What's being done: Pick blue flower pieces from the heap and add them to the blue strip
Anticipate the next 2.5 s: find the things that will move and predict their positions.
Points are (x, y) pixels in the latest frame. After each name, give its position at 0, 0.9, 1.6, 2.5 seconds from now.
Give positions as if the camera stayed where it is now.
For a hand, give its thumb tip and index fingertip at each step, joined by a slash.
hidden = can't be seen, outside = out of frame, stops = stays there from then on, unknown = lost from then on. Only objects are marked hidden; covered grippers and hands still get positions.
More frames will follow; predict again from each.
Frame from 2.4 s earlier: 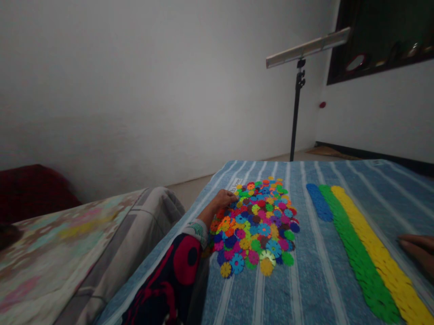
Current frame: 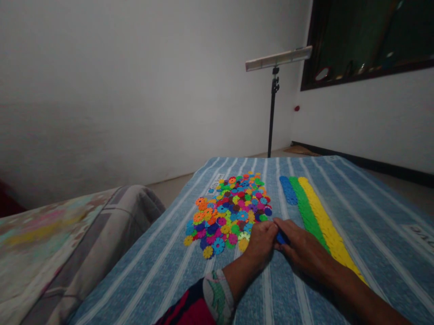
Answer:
blue plastic flower piece: (281, 237) (286, 230) (293, 197) (293, 198)
left hand: (281, 223)/(279, 236) (289, 232)/(284, 227) (285, 235)/(283, 229) (289, 235)/(286, 234)
right hand: (280, 243)/(270, 222) (289, 233)/(284, 235) (297, 198)/(291, 196) (295, 198)/(289, 194)

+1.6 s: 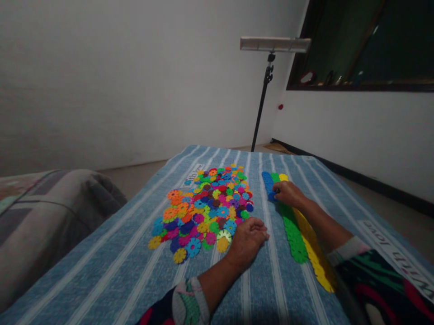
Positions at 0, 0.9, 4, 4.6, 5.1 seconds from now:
left hand: (267, 235)/(264, 229) (270, 235)/(267, 233) (200, 190)/(196, 193) (190, 192)/(191, 190) (194, 200)/(196, 203)
right hand: (277, 196)/(272, 194) (275, 196)/(269, 192) (321, 215)/(317, 218) stops

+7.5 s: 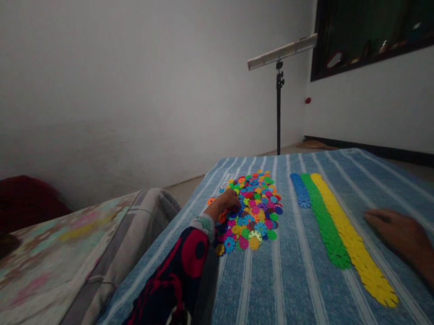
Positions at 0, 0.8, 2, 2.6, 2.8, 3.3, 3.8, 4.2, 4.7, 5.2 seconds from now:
blue plastic flower piece: hidden hidden hidden (230, 198) (230, 199) (249, 201) (288, 233) (288, 236) (287, 241) (285, 234)
left hand: (238, 208)/(237, 203) (229, 201)/(228, 196) (234, 202)/(231, 198) (238, 193)/(230, 192) (237, 194)/(230, 192) (254, 201)/(247, 198) (287, 233)/(283, 226) (295, 240)/(298, 237) (291, 245)/(300, 241) (289, 241)/(293, 229)

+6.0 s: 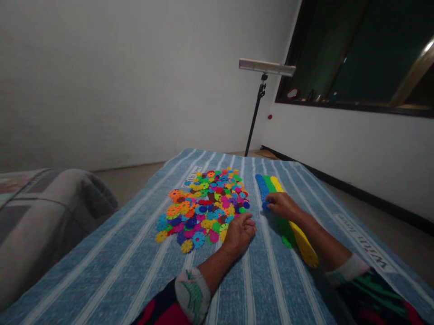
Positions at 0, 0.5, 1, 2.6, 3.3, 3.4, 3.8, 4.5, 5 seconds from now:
left hand: (257, 231)/(254, 219) (257, 233)/(258, 229) (256, 234)/(259, 231) (256, 236)/(258, 232) (253, 234)/(255, 230) (248, 228)/(251, 225) (230, 204)/(224, 198) (217, 196)/(212, 194) (194, 192)/(194, 194)

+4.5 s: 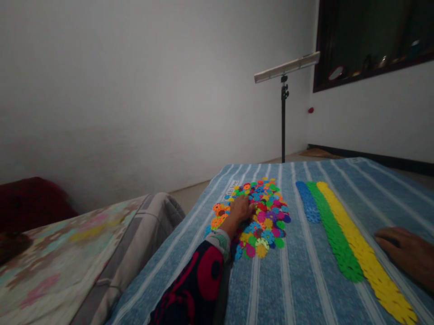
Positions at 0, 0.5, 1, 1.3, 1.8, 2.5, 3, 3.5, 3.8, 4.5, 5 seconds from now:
left hand: (254, 205)/(250, 203) (234, 201)/(234, 203) (234, 201)/(235, 199) (232, 201)/(232, 202) (230, 203)/(232, 202) (238, 195)/(239, 200) (236, 195)/(238, 197) (244, 190)/(247, 192) (251, 194)/(253, 197) (256, 190)/(257, 191) (252, 187)/(253, 189)

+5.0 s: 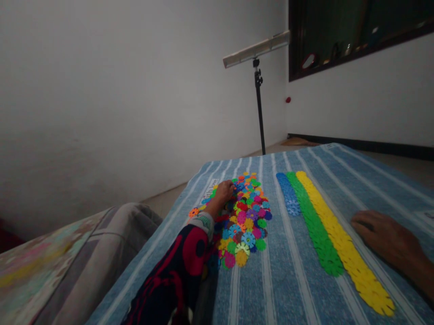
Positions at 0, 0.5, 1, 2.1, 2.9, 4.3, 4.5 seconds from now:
blue plastic flower piece: hidden hidden hidden (293, 206) (296, 209) (297, 214) (297, 214)
left hand: (232, 187)/(234, 189) (240, 185)/(237, 186) (240, 188)/(237, 185) (288, 208)/(291, 205) (295, 217)/(292, 210) (239, 221)/(239, 222) (230, 206)/(230, 206)

